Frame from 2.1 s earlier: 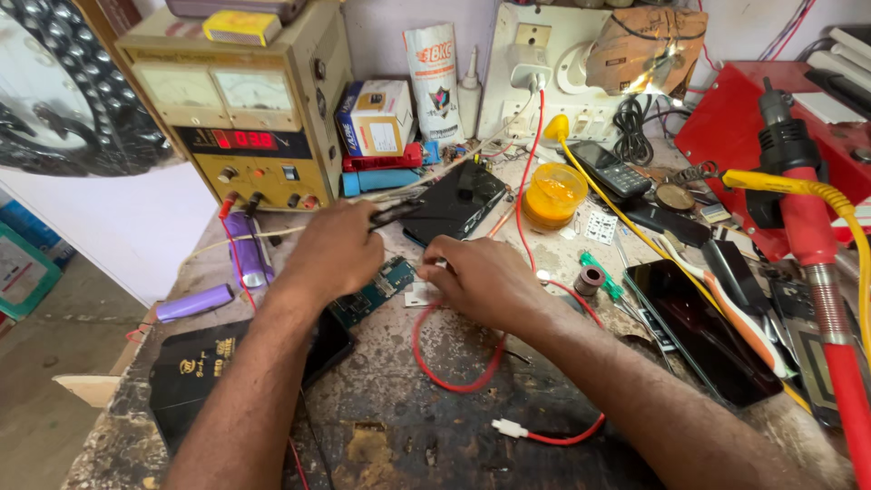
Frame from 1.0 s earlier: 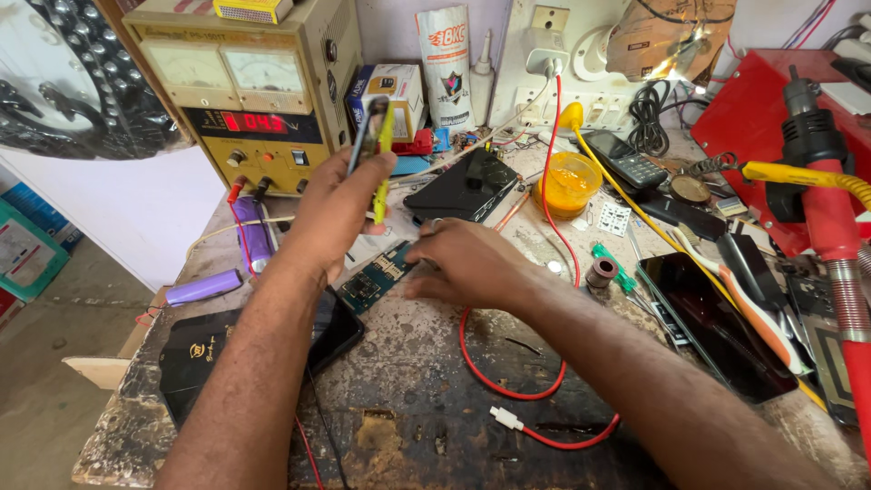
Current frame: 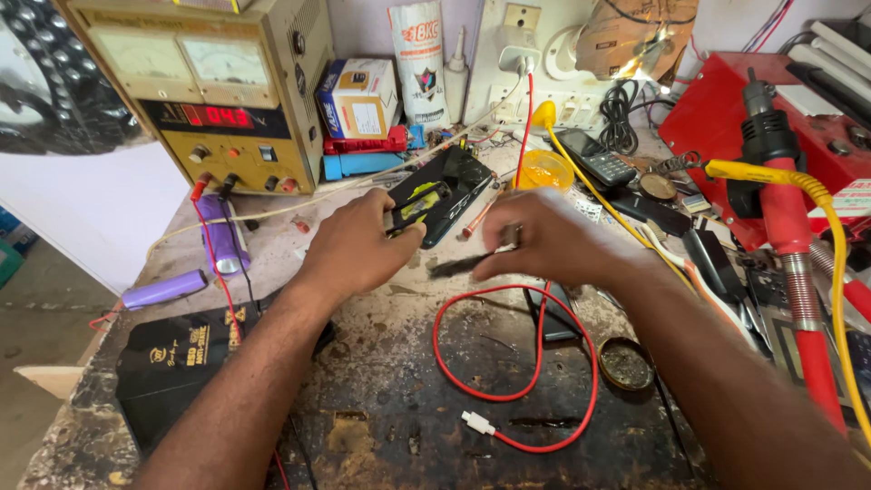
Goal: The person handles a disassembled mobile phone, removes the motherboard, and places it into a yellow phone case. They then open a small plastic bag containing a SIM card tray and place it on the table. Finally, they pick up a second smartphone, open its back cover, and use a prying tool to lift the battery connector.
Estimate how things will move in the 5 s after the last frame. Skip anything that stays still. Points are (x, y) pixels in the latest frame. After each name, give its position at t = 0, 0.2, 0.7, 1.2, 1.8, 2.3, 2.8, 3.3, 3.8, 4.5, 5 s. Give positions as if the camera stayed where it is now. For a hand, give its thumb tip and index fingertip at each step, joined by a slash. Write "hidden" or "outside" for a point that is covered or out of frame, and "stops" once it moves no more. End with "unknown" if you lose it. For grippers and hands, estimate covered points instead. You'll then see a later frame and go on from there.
blue phone circuit board: (470, 261) (533, 190) (520, 235) (473, 207) (461, 205) (464, 208) (488, 199) (491, 199) (497, 202) (501, 206) (502, 208)
black phone front housing: (414, 208) (449, 236) (465, 291) stops
yellow-green phone frame: (421, 207) (457, 246) (466, 266) (487, 262) stops
small silver metal shield plate: hidden hidden hidden (526, 211) (522, 207) (525, 216) (521, 223) (501, 238) stops
left hand: (422, 231)/(390, 208) (447, 270)/(420, 237) (475, 234)/(486, 243) (463, 232)/(466, 206) (464, 211)/(496, 201) (461, 221)/(491, 202) (465, 238)/(493, 214) (477, 252)/(501, 202) (484, 261)/(510, 197) (486, 268)/(514, 201) (501, 268)/(523, 221)
right hand: (477, 278)/(499, 248) (542, 215)/(574, 198) (542, 232)/(555, 219) (536, 216)/(533, 193) (550, 213)/(531, 195) (538, 234)/(542, 188) (539, 230)/(537, 203) (521, 241)/(518, 219) (522, 237)/(519, 221) stops

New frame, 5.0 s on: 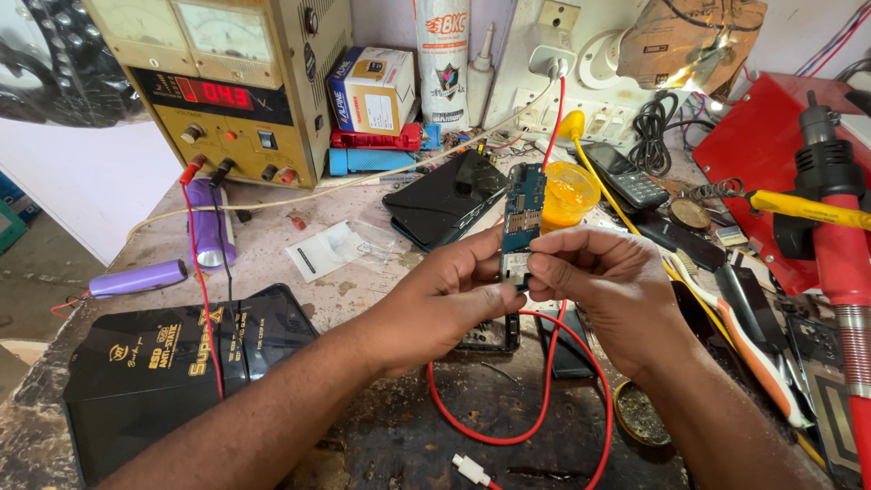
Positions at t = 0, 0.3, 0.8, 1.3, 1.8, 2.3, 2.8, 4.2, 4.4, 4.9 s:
blue phone circuit board: (523, 226) (523, 224) (530, 222) (515, 219) (518, 224) (524, 217) (530, 219) (601, 193) (596, 186) (496, 239)
black phone front housing: (480, 338) (480, 338) (480, 338) (480, 338) (480, 338) (480, 338) (480, 338) (480, 338) (482, 320) (471, 245)
small silver metal shield plate: (516, 267) (515, 263) (513, 262) (507, 256) (510, 253) (512, 250) (514, 253) (576, 233) (571, 224) (491, 272)
left hand: (516, 295)/(546, 244) (514, 286)/(539, 231) (504, 273)/(538, 228) (499, 261)/(529, 216) (502, 257)/(507, 237) (508, 269)/(519, 222) (503, 273)/(522, 214) (485, 312)/(477, 258) (467, 340)/(478, 287) (457, 224)/(489, 213)
right hand: (542, 266)/(539, 249) (541, 267)/(540, 248) (533, 265)/(549, 251) (543, 256)/(549, 240) (522, 268)/(518, 258) (538, 255)/(525, 239) (536, 267)/(533, 254) (593, 220)/(591, 226) (609, 214)/(604, 208) (517, 269)/(519, 233)

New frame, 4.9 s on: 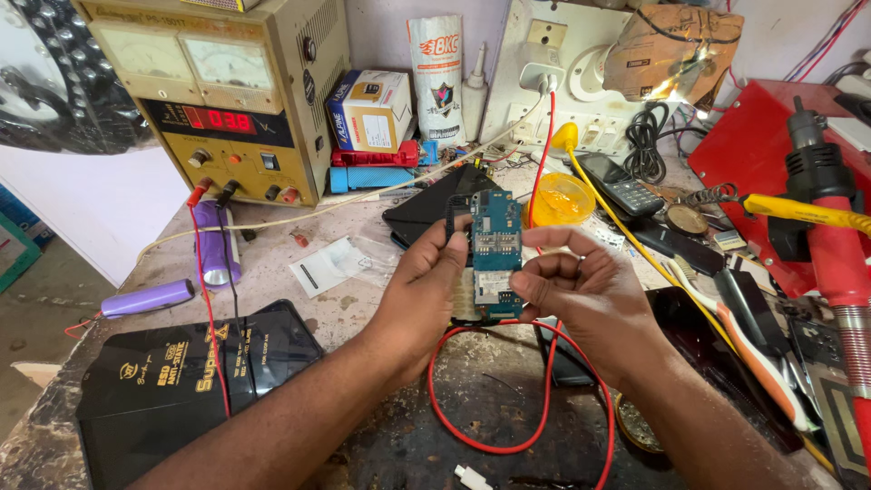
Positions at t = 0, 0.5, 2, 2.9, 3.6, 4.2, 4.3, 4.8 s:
blue phone circuit board: (497, 253) (503, 250) (494, 259) (496, 263) (517, 300) (515, 287) (518, 268) (510, 251)
black phone front housing: (465, 261) (468, 261) (470, 262) (494, 268) (518, 300) (513, 286) (517, 264) (511, 248)
small silver metal shield plate: (493, 286) (493, 283) (482, 292) hidden (500, 328) (483, 291) (481, 286) (474, 259)
left hand: (458, 240)/(489, 228) (454, 235)/(487, 221) (468, 246)/(493, 219) (497, 267)/(517, 250) (521, 289)/(544, 275) (513, 296)/(519, 279) (515, 303)/(510, 268) (494, 277)/(497, 238)
right hand: (517, 282)/(518, 247) (518, 279)/(524, 234) (505, 294)/(500, 258) (524, 269)/(539, 206) (544, 266)/(526, 237) (547, 256)/(521, 246) (565, 238)/(542, 232) (562, 244)/(549, 230)

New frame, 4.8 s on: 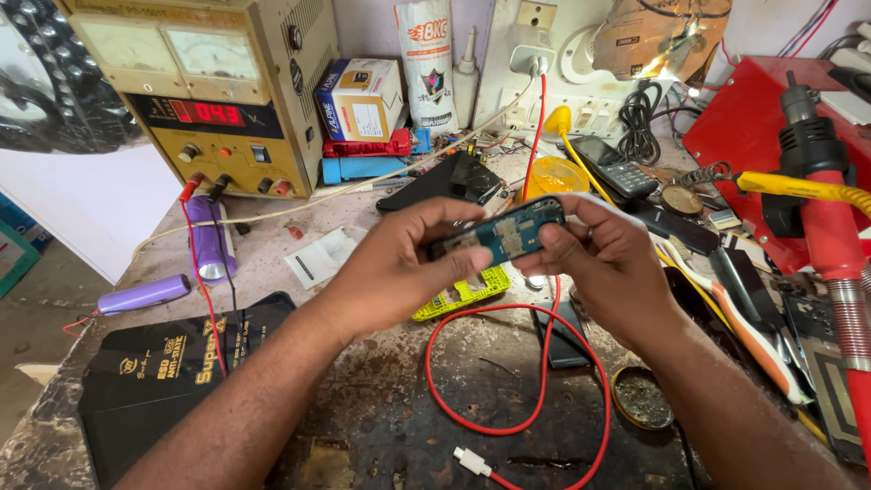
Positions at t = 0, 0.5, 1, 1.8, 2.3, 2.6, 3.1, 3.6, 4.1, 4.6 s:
blue phone circuit board: (498, 237) (509, 221) (443, 197) (439, 222) hidden hidden hidden hidden hidden hidden
black phone front housing: (497, 233) (509, 220) (442, 199) (439, 224) (465, 219) (456, 236) (474, 234) (493, 231) hidden hidden
yellow-green phone frame: (461, 293) (461, 293) (461, 293) (511, 211) (478, 227) (472, 240) (533, 284) (495, 246) (487, 251) (497, 256)
small silver metal shield plate: (461, 246) (474, 228) (460, 237) (439, 252) hidden hidden hidden hidden hidden hidden
left hand: (482, 264)/(484, 224) (469, 246)/(479, 229) (438, 208)/(442, 205) (412, 203)/(443, 189) (474, 233)/(462, 179) (479, 245)/(486, 199) (526, 294)/(531, 275) (488, 250)/(500, 229) (485, 242)/(490, 225) (478, 242)/(478, 214)
right hand: (550, 228)/(537, 214) (544, 229)/(542, 208) (508, 234)/(503, 205) (559, 205)/(521, 195) (467, 285)/(494, 194) (464, 296)/(485, 198) (582, 194)/(584, 251) (537, 242)/(523, 214) (530, 239)/(514, 229) (516, 245)/(502, 228)

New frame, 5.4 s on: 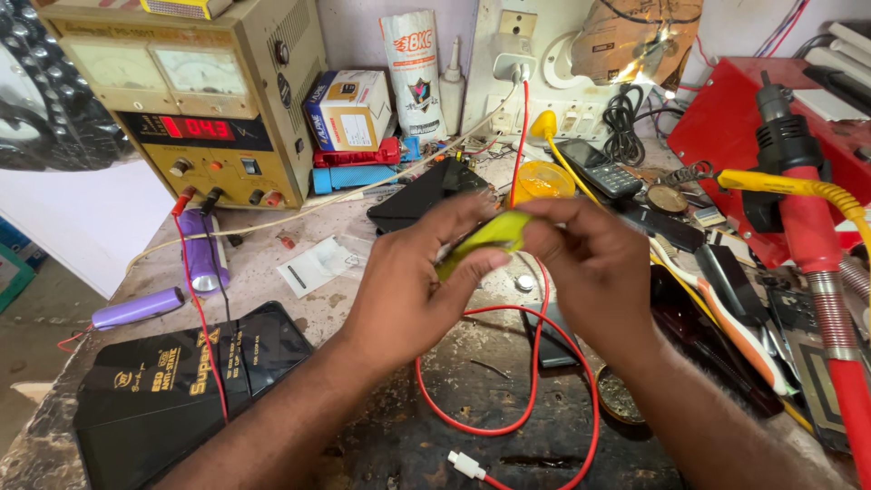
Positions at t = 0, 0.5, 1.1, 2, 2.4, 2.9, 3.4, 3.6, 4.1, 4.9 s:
black phone front housing: hidden (479, 234) (481, 242) (489, 243) (492, 249) (491, 234) (497, 242) (496, 250) (484, 239) (479, 238)
yellow-green phone frame: (483, 242) (487, 241) (479, 249) (493, 250) (492, 258) (489, 246) (497, 249) (494, 256) (487, 246) (479, 246)
left hand: (495, 255)/(485, 206) (476, 264)/(477, 231) (482, 261)/(487, 233) (482, 268)/(481, 233) (485, 273)/(485, 247) (488, 266)/(489, 224) (478, 270)/(486, 231) (479, 268)/(492, 237) (462, 271)/(467, 235) (474, 267)/(467, 215)
right hand: (528, 229)/(524, 205) (529, 239)/(516, 213) (522, 256)/(514, 228) (504, 266)/(499, 217) (502, 274)/(498, 229) (513, 255)/(505, 212) (511, 262)/(509, 223) (506, 262)/(507, 234) (520, 251)/(514, 216) (504, 256)/(507, 228)

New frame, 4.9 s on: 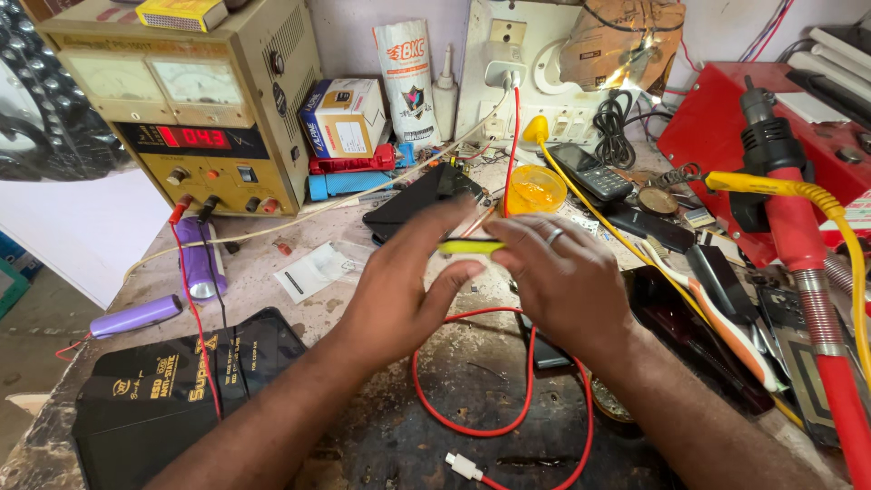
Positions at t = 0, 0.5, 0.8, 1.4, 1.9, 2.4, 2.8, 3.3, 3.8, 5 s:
black phone front housing: (472, 240) (492, 242) (476, 254) (480, 235) hidden hidden hidden hidden hidden hidden
yellow-green phone frame: (472, 248) (492, 249) (478, 261) (481, 246) (444, 250) (458, 259) (462, 261) (459, 256) (457, 231) (479, 212)
black phone back cover: (652, 229) (652, 229) (652, 229) (652, 229) (652, 229) (635, 218) (632, 223) (580, 174) (476, 266) (504, 228)
left hand: (467, 268)/(459, 217) (474, 269)/(466, 212) (450, 268)/(459, 235) (468, 264)/(471, 241) (433, 229)/(421, 211) (441, 242)/(441, 217) (441, 248)/(443, 205) (437, 248)/(436, 200) (471, 272)/(464, 202) (452, 244)/(463, 215)
right hand: (497, 258)/(500, 230) (505, 262)/(505, 224) (493, 278)/(489, 236) (511, 253)/(512, 226) (649, 203)/(650, 198) (641, 233)/(640, 222) (633, 241)/(641, 212) (602, 207)/(605, 184) (495, 262)/(498, 244) (551, 242)/(544, 221)

